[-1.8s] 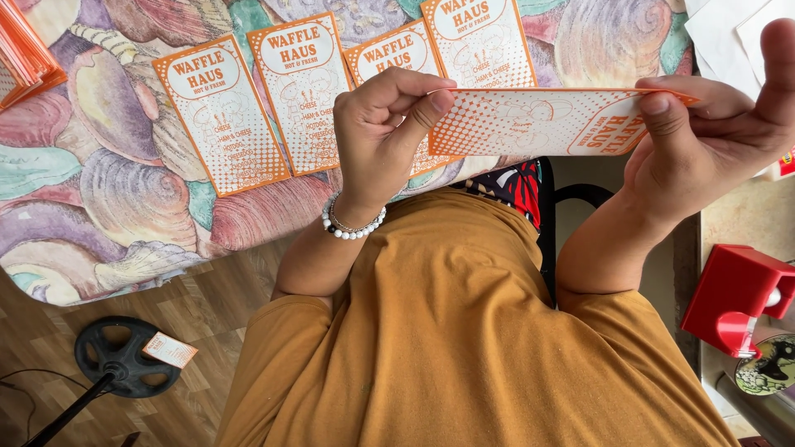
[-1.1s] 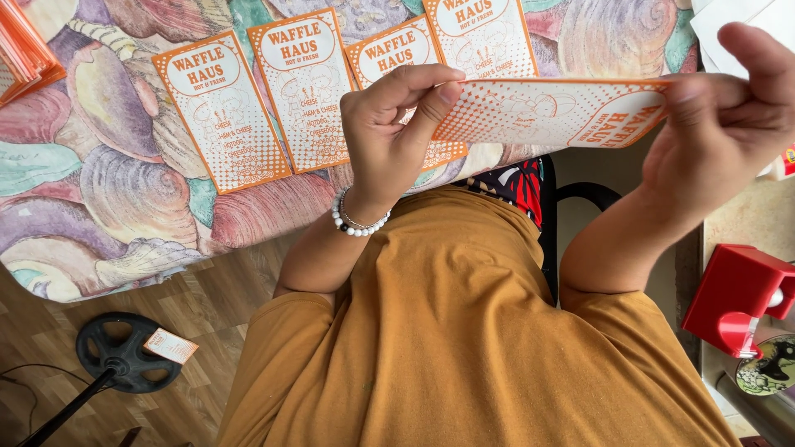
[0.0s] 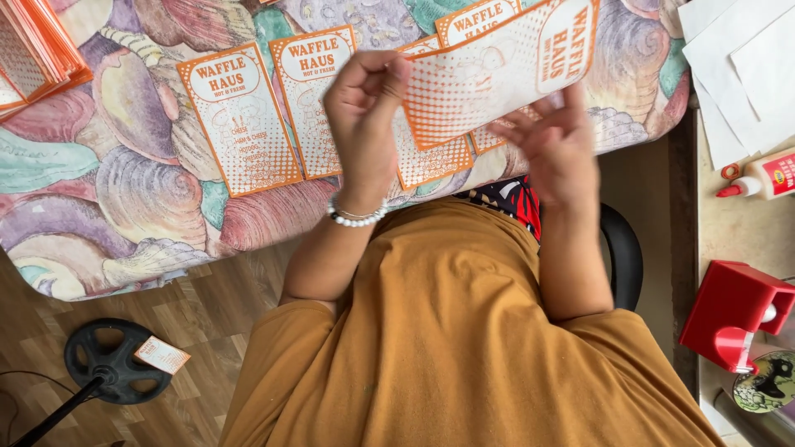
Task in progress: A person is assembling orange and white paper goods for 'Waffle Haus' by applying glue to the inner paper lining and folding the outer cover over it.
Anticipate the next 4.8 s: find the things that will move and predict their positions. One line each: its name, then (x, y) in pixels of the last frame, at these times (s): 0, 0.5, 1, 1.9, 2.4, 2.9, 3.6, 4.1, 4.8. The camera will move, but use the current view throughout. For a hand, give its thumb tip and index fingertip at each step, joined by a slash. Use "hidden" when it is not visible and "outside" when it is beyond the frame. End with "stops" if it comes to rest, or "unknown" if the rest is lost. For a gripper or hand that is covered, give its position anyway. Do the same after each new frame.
orange and white Waffle Haus paper bag: (499, 72) outside (591, 10) (591, 10) hidden hidden hidden hidden hidden
orange and white Waffle Haus paper bag: (479, 22) (479, 22) (535, 54) (588, 105) (619, 67) (636, 58) (621, 50) (580, 50) (549, 53)
white glue bottle with red nozzle: (770, 176) (770, 176) (770, 176) (770, 176) (754, 178) (768, 168) (612, 140) (616, 137) (639, 133)
left hand: (410, 67)/(407, 66) (529, 152)/(523, 110) (524, 124)/(519, 131) (524, 130)/(546, 119) (534, 106)/(553, 63) (536, 108)/(578, 105) (522, 131)/(518, 115) stops
right hand: (532, 114)/(569, 55) outside (624, 66)/(630, 48) (606, 105)/(619, 32) (782, 157)/(769, 165) (776, 157)/(758, 156) (580, 136)/(604, 147) (591, 135)/(629, 140) (621, 128)/(649, 137)

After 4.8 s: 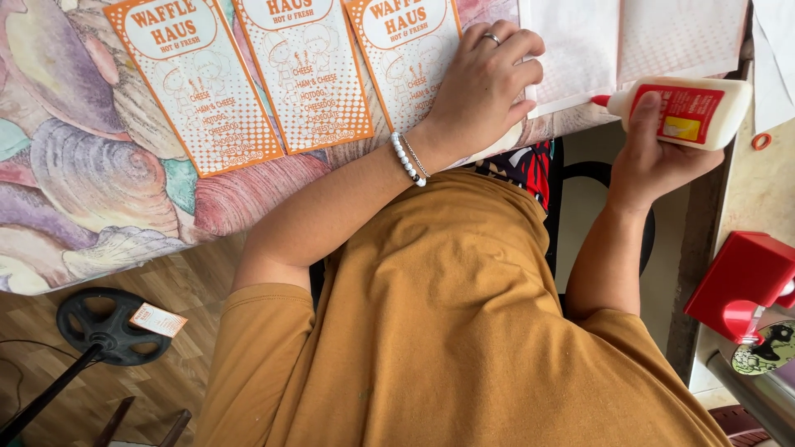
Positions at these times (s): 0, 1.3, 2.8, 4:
orange and white Waffle Haus paper bag: (615, 40) (617, 52) (604, 46) (581, 39)
white glue bottle with red nozzle: (679, 112) (700, 110) (767, 141) (611, 98)
left hand: (529, 104)/(528, 87) (530, 105)/(530, 90) outside (501, 68)/(546, 31)
right hand: (652, 98)/(683, 109) (674, 96)/(713, 100) (758, 129)/(739, 133) (569, 85)/(581, 96)

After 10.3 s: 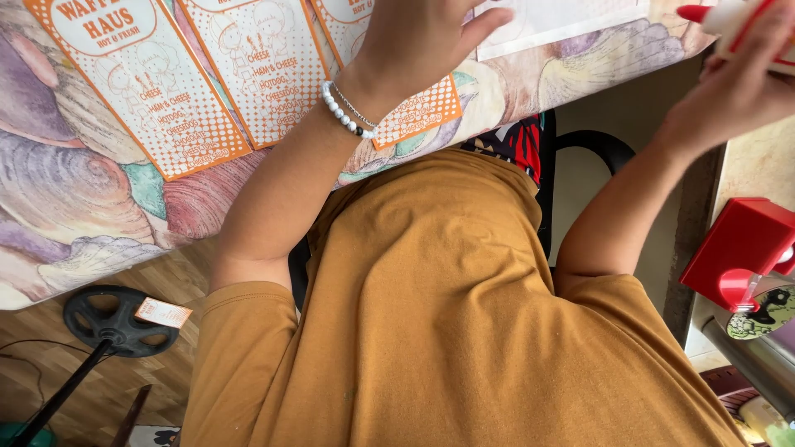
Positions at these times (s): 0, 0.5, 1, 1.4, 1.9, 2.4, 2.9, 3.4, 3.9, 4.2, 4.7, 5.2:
orange and white Waffle Haus paper bag: hidden hidden (577, 22) (577, 55) (552, 131) (552, 148) (541, 145) (571, 118) (572, 144) (563, 117) (572, 77) (572, 83)
white glue bottle with red nozzle: (755, 30) outside stops
right hand: (781, 15)/(762, 27) outside/(791, 132) outside (662, 52)/outside (603, 107)/outside (611, 118)/outside (605, 101)/outside (641, 53)/outside (610, 73)/outside (599, 191)/outside (647, 55)/outside (681, 55)/outside

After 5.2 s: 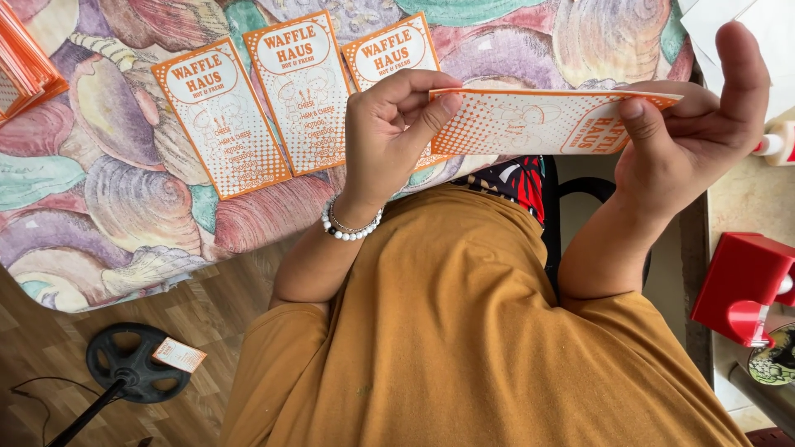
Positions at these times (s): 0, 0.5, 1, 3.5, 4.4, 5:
orange and white Waffle Haus paper bag: (547, 122) (551, 130) (547, 130) outside hidden hidden
orange and white Waffle Haus paper bag: (395, 62) (395, 62) (395, 62) (402, 83) (490, 76) (488, 110)
left hand: (458, 102)/(455, 89) (454, 101)/(457, 99) (450, 96)/(453, 94) (437, 150)/(437, 146) (421, 151)/(352, 113) unknown
right hand: (630, 100)/(741, 41) (642, 97)/(738, 44) (634, 100)/(718, 47) outside (558, 79)/(584, 24) (589, 10)/(596, 24)

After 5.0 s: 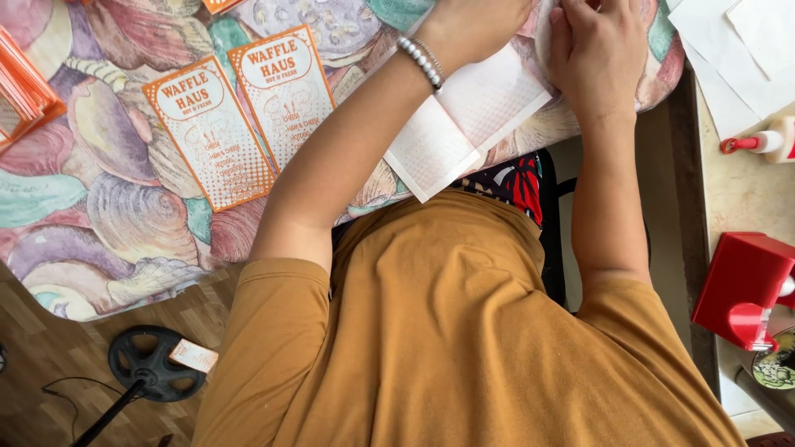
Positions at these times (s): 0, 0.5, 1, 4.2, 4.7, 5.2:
orange and white Waffle Haus paper bag: (466, 114) (458, 118) (454, 92) (487, 80) (483, 93) (478, 95)
white glue bottle with red nozzle: (773, 142) (773, 142) (773, 142) (555, 88) (552, 74) (561, 73)
right hand: (563, 9)/(572, 22) (534, 77)/(558, 44) (519, 80)/(557, 18) (562, 77)/(576, 53) (564, 56)/(557, 55) (572, 52)/(567, 49)

